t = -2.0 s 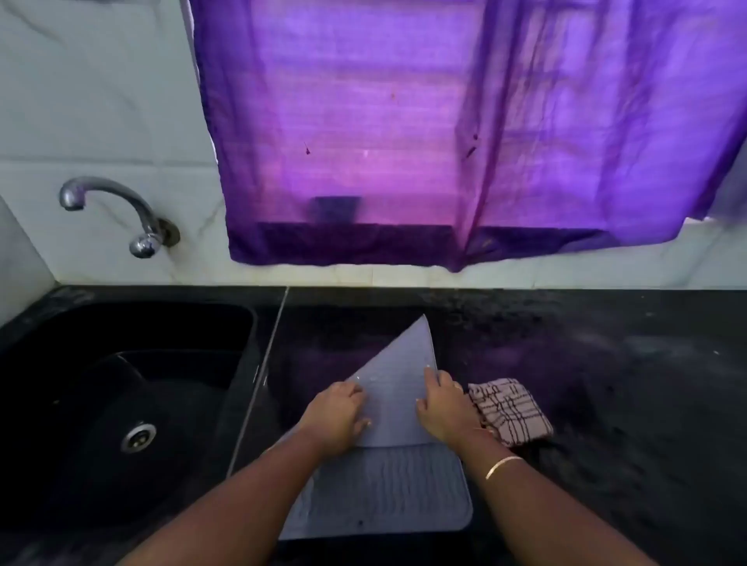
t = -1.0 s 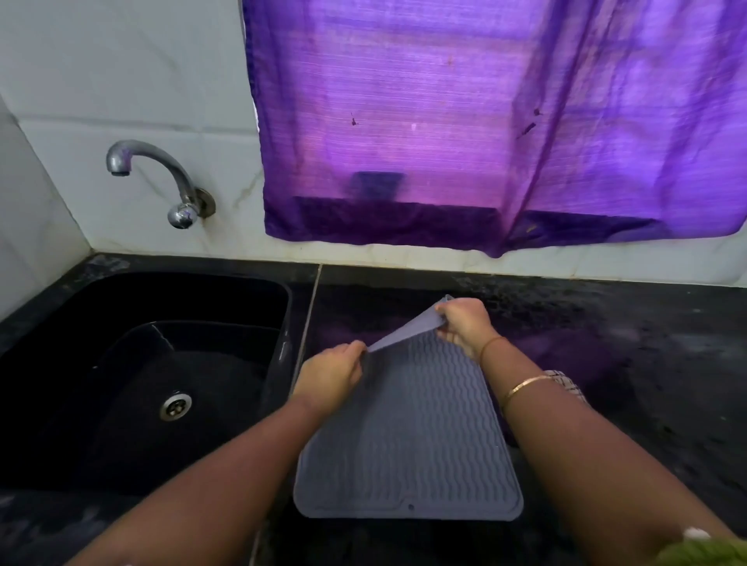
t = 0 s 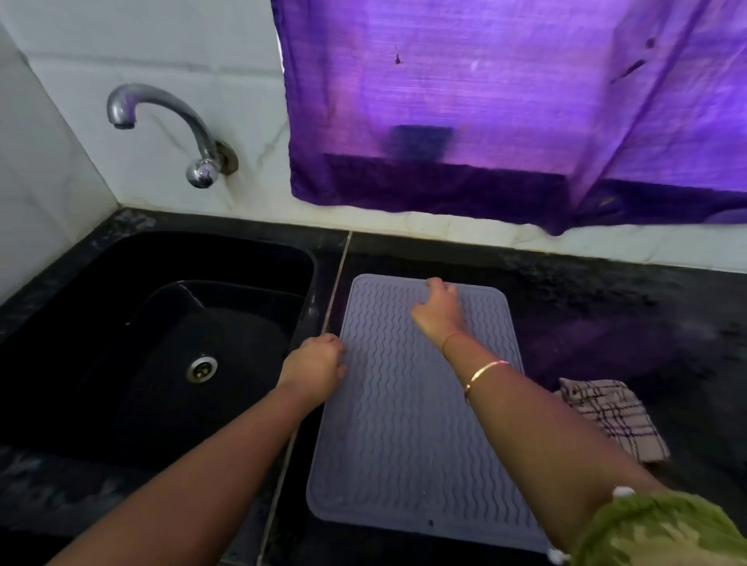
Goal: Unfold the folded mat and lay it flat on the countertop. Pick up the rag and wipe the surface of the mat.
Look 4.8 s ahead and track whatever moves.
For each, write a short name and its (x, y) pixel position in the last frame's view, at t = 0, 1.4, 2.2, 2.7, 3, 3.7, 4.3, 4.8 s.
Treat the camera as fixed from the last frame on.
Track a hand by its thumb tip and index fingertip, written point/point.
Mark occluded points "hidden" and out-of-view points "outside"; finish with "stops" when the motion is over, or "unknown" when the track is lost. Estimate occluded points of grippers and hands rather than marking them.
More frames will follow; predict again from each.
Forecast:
pink checkered rag: (613, 418) (513, 271) (377, 298) (377, 339) (375, 359) (388, 327) (374, 292) (395, 274)
left hand: (343, 358)/(346, 344) (454, 296)/(450, 291) (355, 226)/(402, 242) (351, 271)/(377, 321) (361, 327)/(375, 341) (368, 310)/(361, 298) (365, 349)/(358, 302) (364, 377)/(354, 310)
right hand: (416, 298)/(425, 280) (551, 238)/(542, 231) (403, 251)/(412, 245) (375, 296)/(382, 291) (389, 322)/(386, 326) (412, 286)/(393, 290) (394, 275)/(396, 267) (390, 293)/(396, 270)

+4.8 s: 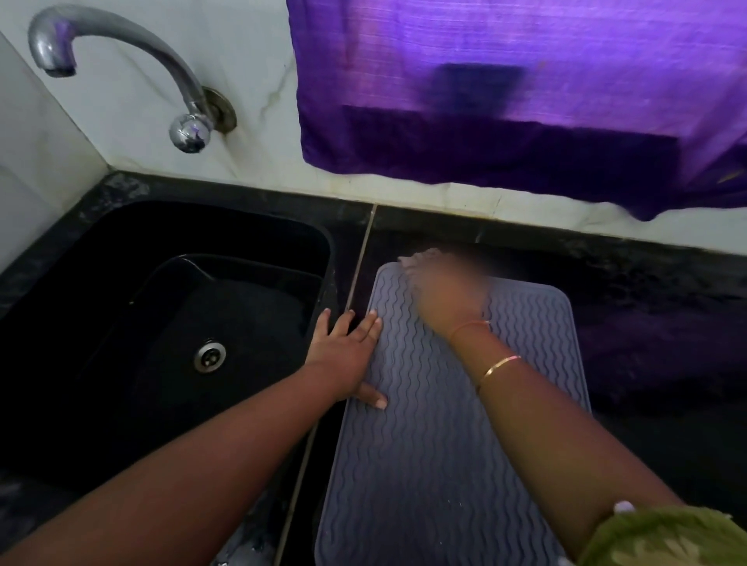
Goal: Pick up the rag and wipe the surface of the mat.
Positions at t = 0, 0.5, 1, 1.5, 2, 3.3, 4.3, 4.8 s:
pink checkered rag: (430, 268) (417, 271) (437, 262) (426, 262) (406, 323) (411, 330) (405, 362) (403, 351)
left hand: (388, 399)/(378, 312) (389, 399)/(379, 307) (390, 399)/(378, 306) (389, 399)/(378, 305) (390, 400)/(376, 306) (358, 454)/(368, 359) (362, 452)/(370, 356) (374, 401)/(374, 374)
right hand: (423, 291)/(430, 260) (400, 302)/(391, 273) (403, 303)/(403, 263) (377, 290)/(382, 262) (372, 285)/(402, 253) (391, 304)/(374, 276) (392, 356)/(364, 337) (408, 324)/(392, 281)

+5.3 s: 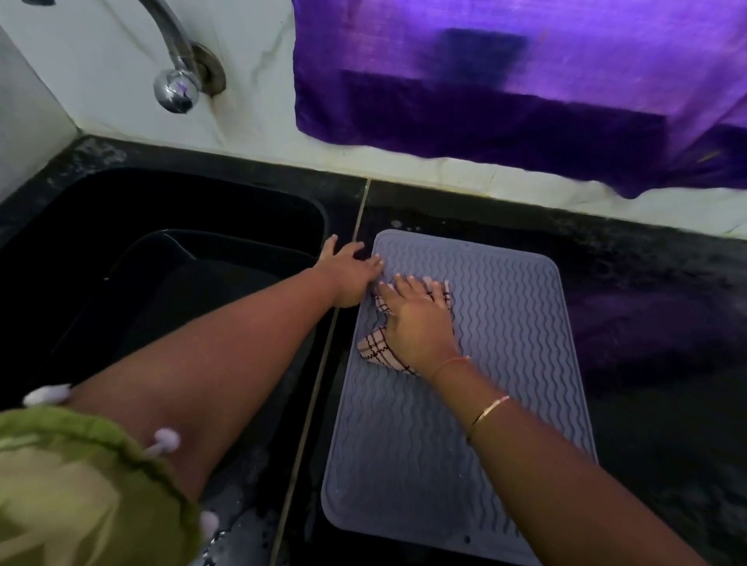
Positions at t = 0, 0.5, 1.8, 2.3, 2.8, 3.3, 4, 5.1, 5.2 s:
pink checkered rag: (403, 327) (397, 325) (406, 344) (421, 352) (428, 361) (396, 419) (416, 398) (411, 358) (415, 365)
left hand: (356, 278)/(382, 256) (349, 278)/(378, 262) (356, 361)/(367, 325) (356, 368)/(367, 321) (355, 385)/(367, 327) (351, 381)/(364, 320) (352, 385)/(364, 324) (350, 377)/(362, 322) (354, 386)/(366, 326)
right hand: (389, 312)/(380, 279) (379, 312)/(370, 275) (480, 290)/(471, 273) (436, 367)/(449, 391) (396, 363)/(391, 322) (370, 440)/(333, 426) (388, 401)/(381, 372) (456, 334)/(441, 318) (479, 324)/(472, 312)

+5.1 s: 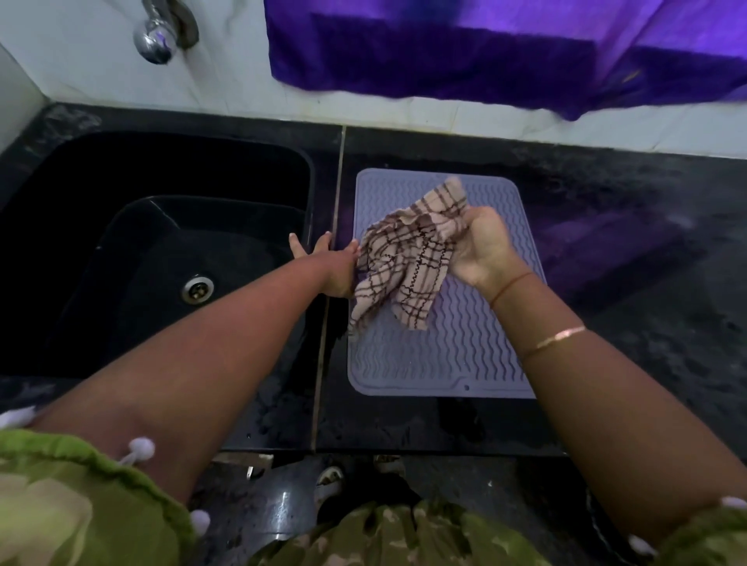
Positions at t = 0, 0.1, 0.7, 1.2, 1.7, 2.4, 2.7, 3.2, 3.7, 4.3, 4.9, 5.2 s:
pink checkered rag: (406, 257) (408, 272) (401, 322) (401, 328) (408, 320) (417, 215) (396, 263) (400, 312) (399, 303) (392, 318) (437, 180) (405, 189)
left hand: (355, 288)/(359, 244) (359, 293)/(362, 247) (355, 295)/(360, 244) (352, 297)/(358, 244) (347, 295)/(357, 243) (356, 298)/(361, 243) (354, 299)/(359, 246) (353, 297)/(359, 245) (357, 296)/(362, 244) (355, 290)/(360, 246) (358, 298)/(360, 222) (355, 299)/(364, 221)
right hand: (441, 225)/(428, 214) (458, 224)/(451, 217) (374, 353)/(365, 323) (358, 368)/(357, 337) (364, 344)/(366, 324) (445, 168)/(420, 168) (437, 209)/(445, 203) (378, 363)/(384, 339) (369, 336)/(374, 325) (367, 355)/(373, 335) (466, 136)/(435, 139) (450, 141)/(443, 148)

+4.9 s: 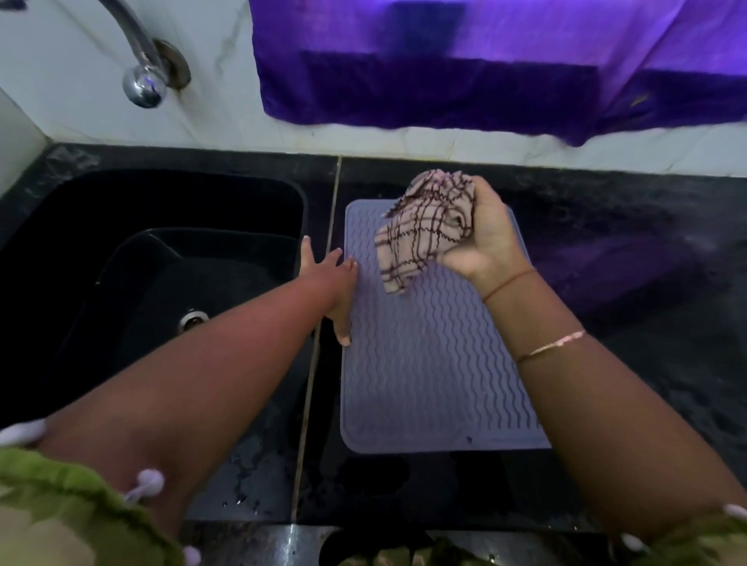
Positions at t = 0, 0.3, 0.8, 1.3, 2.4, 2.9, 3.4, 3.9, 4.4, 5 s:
pink checkered rag: (427, 224) (398, 227) (420, 211) (415, 283) (431, 297) (446, 327) (408, 270) (414, 292) (380, 350) (439, 330)
right hand: (456, 179)/(423, 182) (443, 178)/(436, 184) (389, 215)/(401, 194) (390, 318)/(395, 293) (400, 306)/(398, 285) (411, 344)/(397, 320) (437, 227)/(440, 204) (394, 313)/(393, 295) (370, 374)/(359, 351) (432, 317)/(434, 321)

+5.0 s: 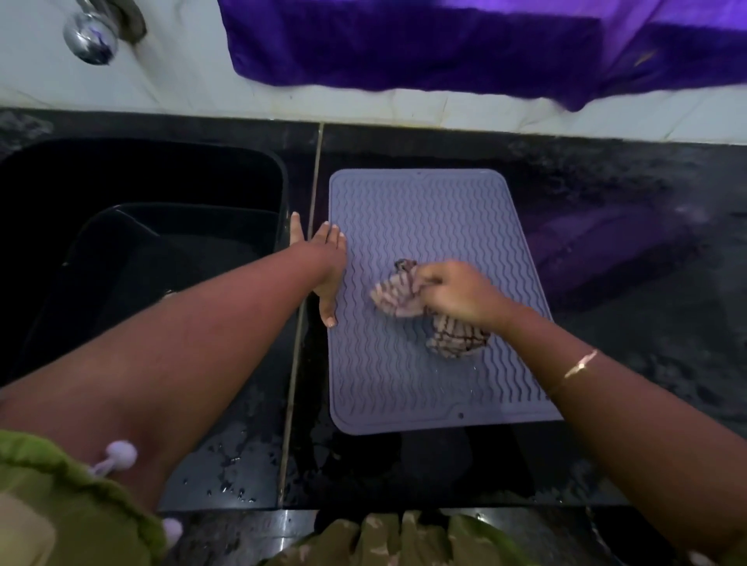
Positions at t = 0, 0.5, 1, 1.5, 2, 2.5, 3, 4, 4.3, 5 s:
pink checkered rag: (427, 309) (411, 187) (409, 201) (411, 196) (421, 289) (436, 321) (407, 293) (428, 347) (438, 388) (426, 289)
left hand: (327, 326)/(334, 228) (328, 324)/(360, 222) (340, 323)/(362, 224) (366, 307)/(363, 220) (358, 313)/(361, 217) (364, 314)/(365, 227) (367, 356)/(367, 265) (365, 362)/(359, 256) (365, 361)/(361, 255) (365, 358)/(366, 251)
right hand: (420, 296)/(421, 301) (444, 165)/(442, 161) (389, 224)/(394, 198) (395, 198)/(394, 184) (421, 331)/(417, 322) (430, 293)/(417, 298) (387, 235)/(406, 215) (406, 379)/(399, 359) (438, 434)/(415, 427) (480, 267)/(501, 233)

